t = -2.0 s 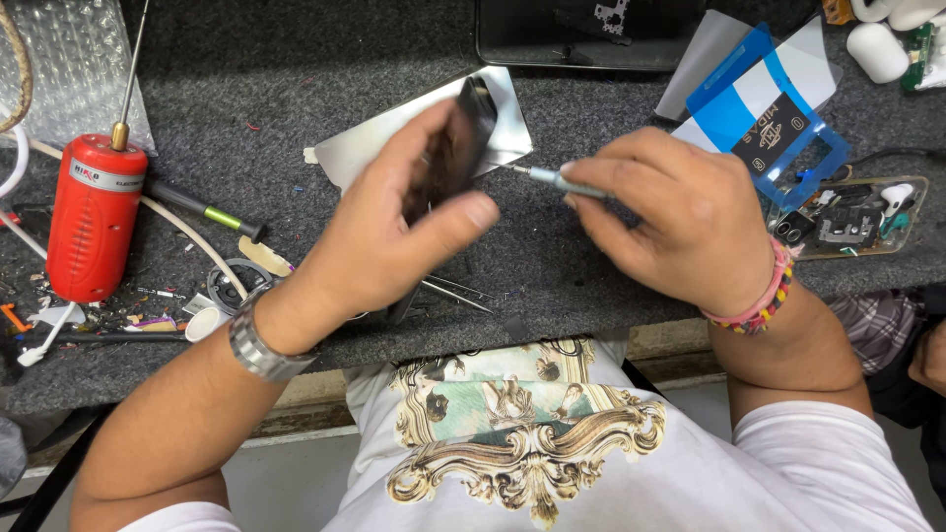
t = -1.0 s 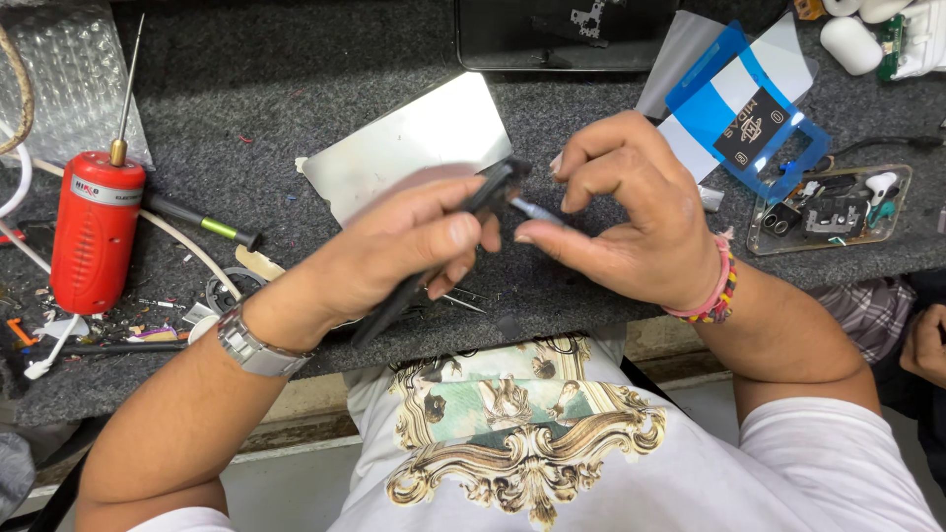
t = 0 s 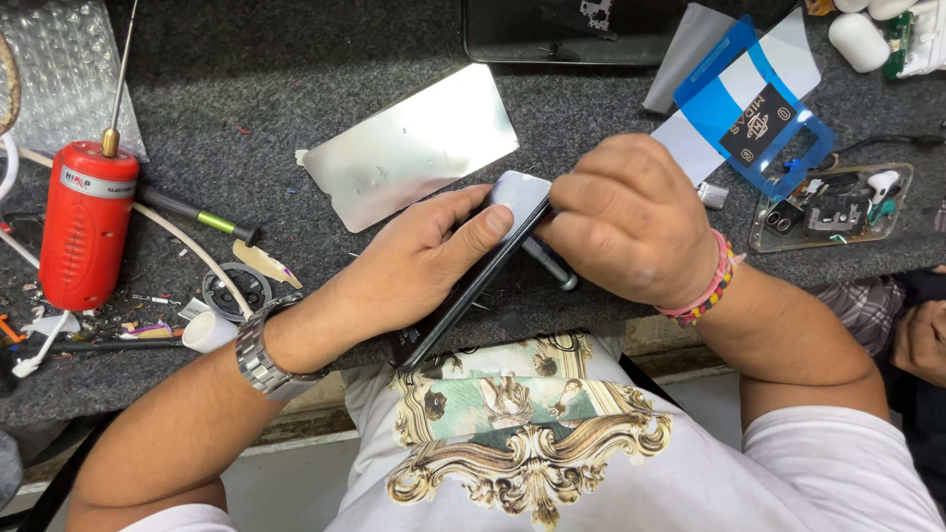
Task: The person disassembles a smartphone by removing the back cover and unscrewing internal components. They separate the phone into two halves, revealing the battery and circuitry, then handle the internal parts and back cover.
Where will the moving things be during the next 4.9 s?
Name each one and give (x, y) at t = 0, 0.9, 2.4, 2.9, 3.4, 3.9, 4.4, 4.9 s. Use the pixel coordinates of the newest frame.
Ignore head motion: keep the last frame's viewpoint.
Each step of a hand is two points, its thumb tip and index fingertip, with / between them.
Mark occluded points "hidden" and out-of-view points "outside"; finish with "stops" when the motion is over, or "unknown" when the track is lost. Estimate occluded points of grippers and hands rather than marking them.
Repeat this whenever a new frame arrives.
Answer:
smartphone body with screen and battery: (473, 269) (467, 234) (479, 203) (481, 205) (487, 205) (479, 204) (481, 207) (482, 224)
left hand: (504, 218)/(517, 211) (509, 273)/(483, 162) (503, 260)/(509, 118) (500, 257)/(507, 122) (506, 251)/(519, 127) (496, 253)/(503, 129) (495, 248)/(511, 133) (501, 263)/(516, 149)
right hand: (546, 227)/(553, 216) (513, 221)/(567, 189) (554, 159)/(498, 156) (547, 162)/(493, 156) (553, 164)/(498, 168) (561, 235)/(481, 160) (536, 236)/(483, 156) (548, 165)/(488, 165)

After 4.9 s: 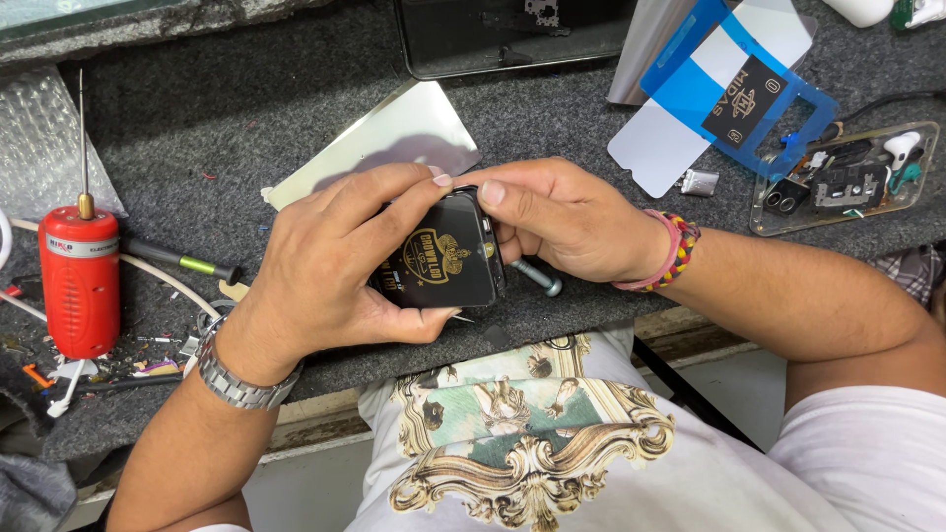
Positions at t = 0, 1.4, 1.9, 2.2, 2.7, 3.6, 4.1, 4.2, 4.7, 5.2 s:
smartphone body with screen and battery: (427, 257) (407, 252) (401, 260) (400, 263) (369, 240) (355, 250) (364, 209) (371, 210) (376, 228) (375, 238)
black phone back frame with metal plate: (494, 254) (447, 250) (425, 231) (430, 226) (419, 214) (416, 240) (460, 205) (475, 204) (521, 203) (505, 197)
left hand: (450, 295)/(441, 185) (432, 264)/(444, 185) (426, 222)/(443, 195) (420, 214)/(411, 186) (408, 220)/(381, 183) (342, 200)/(391, 181) (292, 154)/(366, 151) (340, 195)/(400, 175) (360, 259)/(421, 159) (361, 270)/(424, 175)
right hand: (490, 189)/(437, 191) (459, 260)/(487, 210) (456, 269)/(487, 255) (432, 330)/(443, 351) (400, 383)/(394, 375) (432, 337)/(409, 335) (492, 302)/(472, 294) (511, 304)/(492, 296) (555, 283)/(541, 272) (532, 174)/(524, 161)

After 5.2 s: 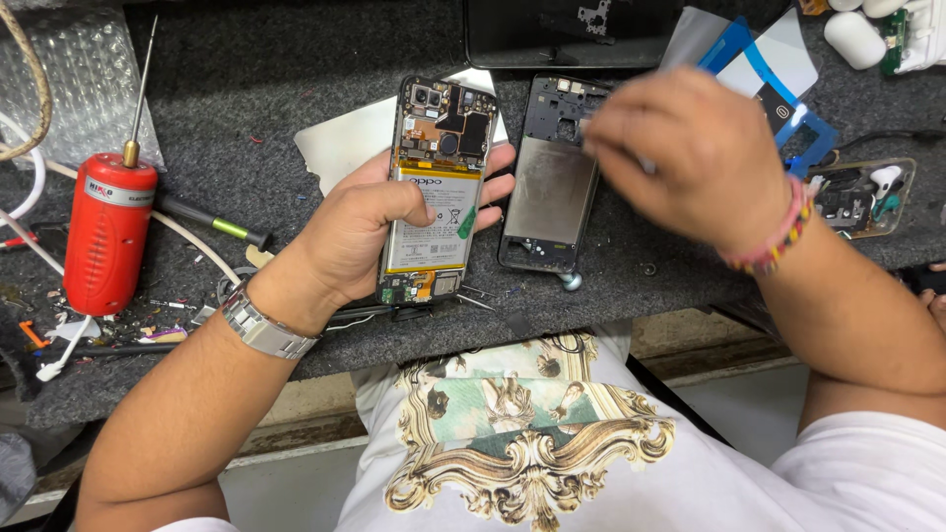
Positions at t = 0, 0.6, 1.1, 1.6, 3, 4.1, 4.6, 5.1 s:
smartphone body with screen and battery: (436, 192) (436, 188) (443, 198) (442, 202) (446, 208) (449, 201) (449, 201) (459, 196)
black phone back frame with metal plate: (553, 177) (553, 177) (553, 177) (544, 172) (543, 177) (553, 134) stops
tiny phone component: hidden hidden hidden hidden hidden (622, 38) (655, 58) (640, 130)
left hand: (421, 220)/(486, 137) (418, 214)/(487, 143) (425, 222)/(491, 147) (425, 229)/(491, 154) (434, 231)/(493, 164) (440, 225)/(495, 160) (439, 227)/(499, 154) (446, 220)/(506, 149)
right hand: (592, 144)/(590, 127) (575, 97)/(565, 84) (580, 100)/(563, 86) (582, 97)/(575, 83) (574, 89)/(580, 78) (634, 29)/(626, 44) (676, 50)/(672, 61) (657, 132)/(641, 119)

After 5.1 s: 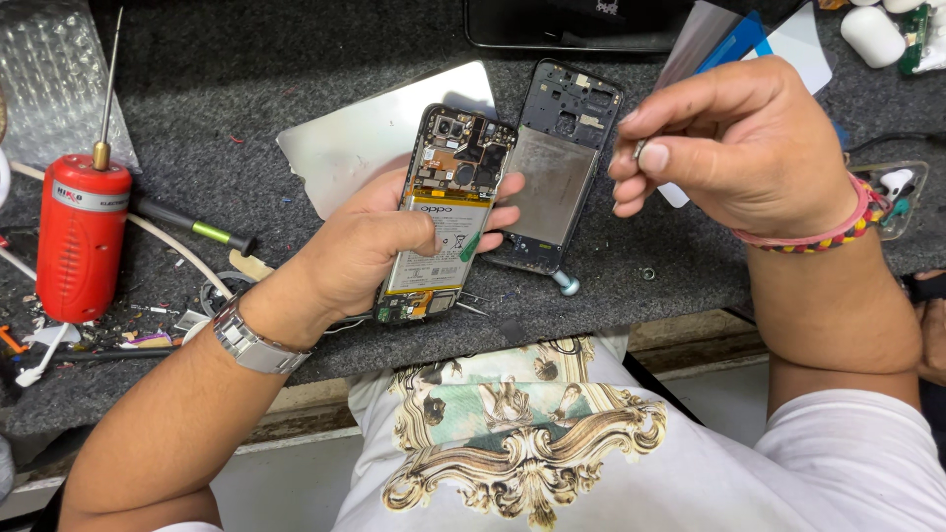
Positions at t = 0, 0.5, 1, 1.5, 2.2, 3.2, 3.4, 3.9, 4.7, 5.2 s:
smartphone body with screen and battery: (445, 216) (448, 216) (473, 238) (472, 246) (484, 241) (481, 246) (476, 247) (474, 253) (475, 260) (474, 261)
tiny phone component: (639, 149) (638, 155) (581, 163) (537, 174) (551, 180) (537, 173) (532, 167) (538, 164) (533, 183) (530, 185)
left hand: (431, 243)/(496, 165) (436, 242)/(496, 163) (455, 269)/(536, 204) (466, 275)/(537, 207) (473, 274)/(533, 207) (475, 275)/(530, 199) (473, 277)/(531, 196) (464, 281)/(530, 205) (468, 286)/(535, 215) (468, 287)/(535, 218)
right hand: (656, 152)/(640, 138) (656, 153)/(648, 140) (600, 170)/(595, 150) (552, 179)/(549, 160) (564, 186)/(568, 172) (548, 178)/(547, 161) (544, 176)/(543, 162) (555, 169)/(546, 163) (547, 183)/(541, 168) (544, 182)/(535, 176)

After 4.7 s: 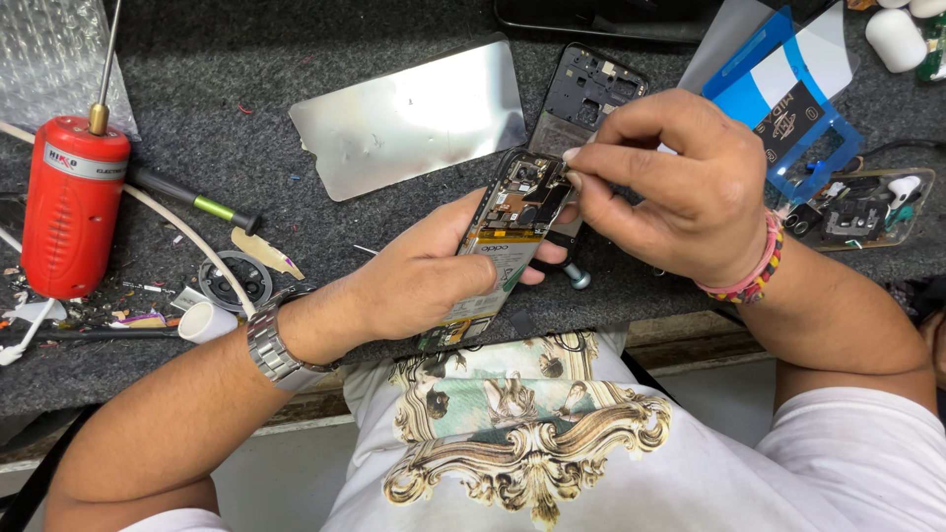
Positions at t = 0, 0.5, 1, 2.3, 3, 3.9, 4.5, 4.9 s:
smartphone body with screen and battery: (498, 247) (497, 248) (504, 252) (508, 268) (547, 257) (491, 312) (497, 295) (493, 285)
tiny phone component: (566, 168) (564, 170) (564, 160) (573, 196) hidden hidden hidden hidden
left hand: (492, 273)/(563, 202) (491, 275)/(562, 206) (486, 279)/(569, 212) (485, 300)/(572, 258) (498, 287)/(579, 230) (509, 329)/(500, 299) (512, 315)/(498, 288) (507, 304)/(495, 279)
right hand: (579, 169)/(578, 152) (578, 167)/(573, 159) (597, 172)/(578, 161) (593, 210)/(589, 205) (607, 250)/(603, 212) (528, 323)/(531, 282) (531, 308)/(530, 262) (529, 291)/(532, 255)

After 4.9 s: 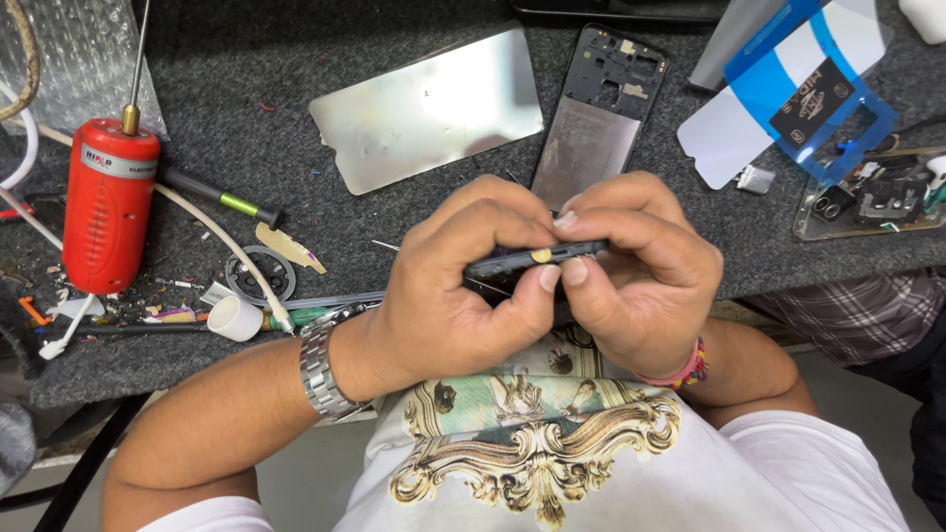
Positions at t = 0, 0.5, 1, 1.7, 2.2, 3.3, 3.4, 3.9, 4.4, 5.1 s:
smartphone body with screen and battery: (535, 259) (478, 238) (489, 208) (512, 199) (498, 193) (469, 198) (465, 195) (459, 188) (452, 190) (428, 157)
left hand: (551, 276)/(538, 251) (482, 209)/(467, 208) (472, 170)/(507, 150) (436, 179)/(537, 136) (502, 208)/(536, 137) (473, 226)/(503, 142) (470, 226)/(501, 140) (467, 217)/(498, 135) (461, 217)/(490, 134) (435, 186)/(466, 96)
right hand: (570, 265)/(572, 229) (554, 259)/(561, 198) (535, 249)/(522, 192) (553, 226)/(525, 181) (544, 236)/(533, 190) (610, 179)/(661, 140) (621, 171)/(665, 140) (638, 157)/(622, 117) (626, 162)/(613, 147) (601, 166)/(603, 147)

